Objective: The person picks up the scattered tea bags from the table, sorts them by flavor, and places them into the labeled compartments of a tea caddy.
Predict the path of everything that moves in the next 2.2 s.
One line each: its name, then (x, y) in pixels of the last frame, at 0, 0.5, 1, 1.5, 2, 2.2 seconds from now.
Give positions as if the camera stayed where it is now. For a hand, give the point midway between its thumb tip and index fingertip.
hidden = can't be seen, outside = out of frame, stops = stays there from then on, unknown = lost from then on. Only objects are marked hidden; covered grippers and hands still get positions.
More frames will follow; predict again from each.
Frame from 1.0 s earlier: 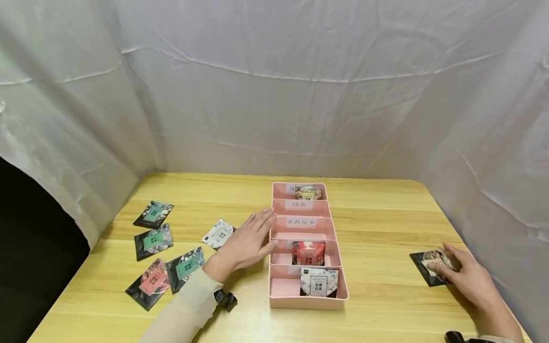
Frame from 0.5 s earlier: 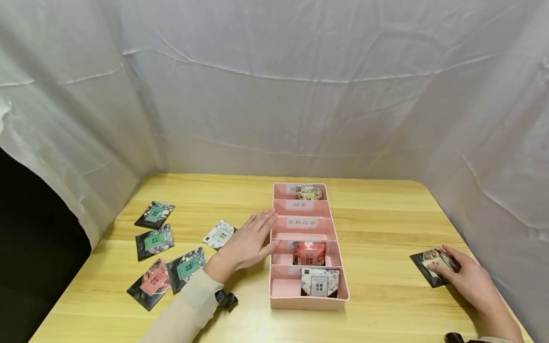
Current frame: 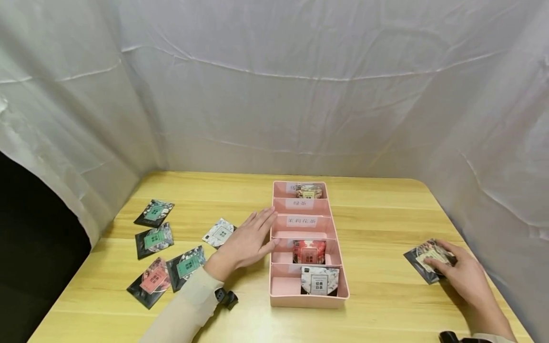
yellow and black tea bag: (428, 260) (413, 254) (394, 236) (372, 213) (351, 195) (341, 189)
right hand: (432, 247) (421, 241) (402, 224) (382, 203) (360, 184) (349, 177)

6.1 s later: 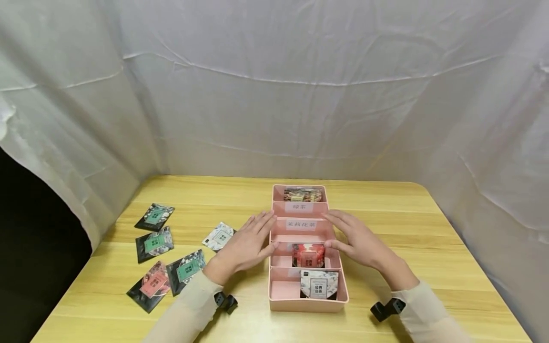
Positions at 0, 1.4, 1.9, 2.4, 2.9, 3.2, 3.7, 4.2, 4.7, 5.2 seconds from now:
white and black tea bag: (220, 237) (220, 237) (227, 239) (225, 238) (227, 239) (229, 237) (230, 235) (239, 231) (253, 233) (272, 245)
left hand: (278, 229) (241, 230) (227, 232) (225, 233) (227, 235) (230, 233) (233, 226) (241, 220) (256, 221) (272, 234)
right hand: (325, 228) (331, 243) stops

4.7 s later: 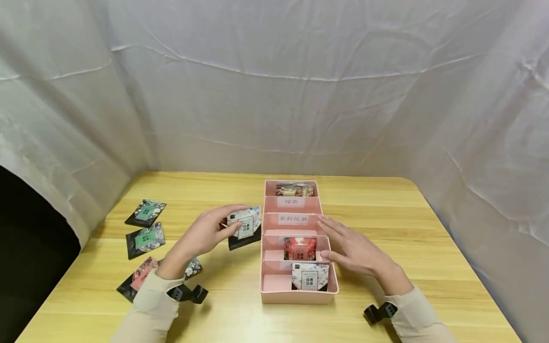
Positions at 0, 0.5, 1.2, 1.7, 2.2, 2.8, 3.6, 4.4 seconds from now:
white and black tea bag: (244, 227) (263, 238) (284, 259) (285, 269) (287, 279) stops
left hand: (247, 216) (264, 227) (287, 249) (288, 256) (278, 252) (229, 247) (199, 259) (202, 248)

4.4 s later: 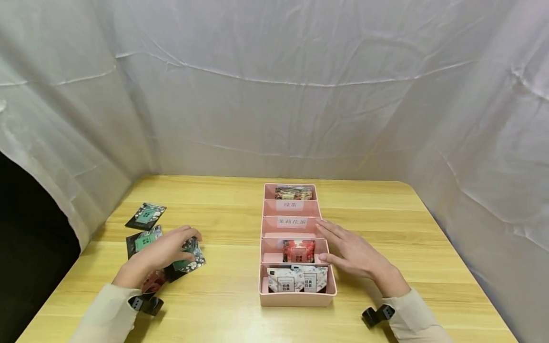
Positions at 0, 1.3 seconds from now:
teal and black tea bag: (184, 259) (240, 209)
left hand: (201, 250) (248, 197)

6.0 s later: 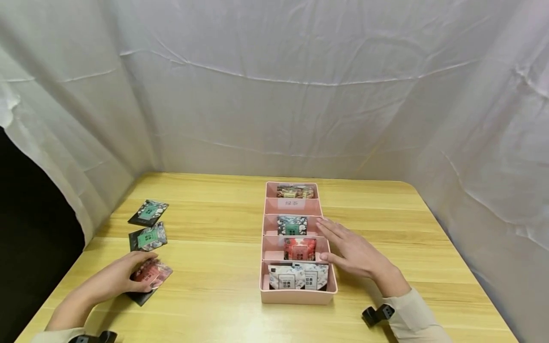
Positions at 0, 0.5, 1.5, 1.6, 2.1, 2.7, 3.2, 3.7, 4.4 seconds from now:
red and black tea bag: (148, 280) (151, 282) (178, 249) (182, 246) (205, 231) (236, 221) (265, 223) (279, 237) (283, 246)
left hand: (159, 272) (161, 271) (181, 238) (185, 234) (207, 220) (236, 209) (264, 214) (280, 226) (285, 233)

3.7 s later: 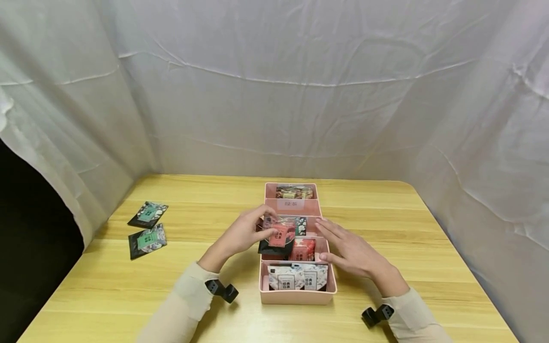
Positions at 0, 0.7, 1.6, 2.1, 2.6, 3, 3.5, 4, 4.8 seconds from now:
red and black tea bag: (278, 237) (282, 246) (280, 250) stops
green and black tea bag: (148, 241) (148, 241) (148, 241) (148, 241) (148, 241) (148, 241) (148, 245) (150, 249) (169, 233)
left hand: (279, 226) (284, 233) (247, 228) (210, 225) (183, 229) (169, 230) (163, 232) (162, 233) (175, 216)

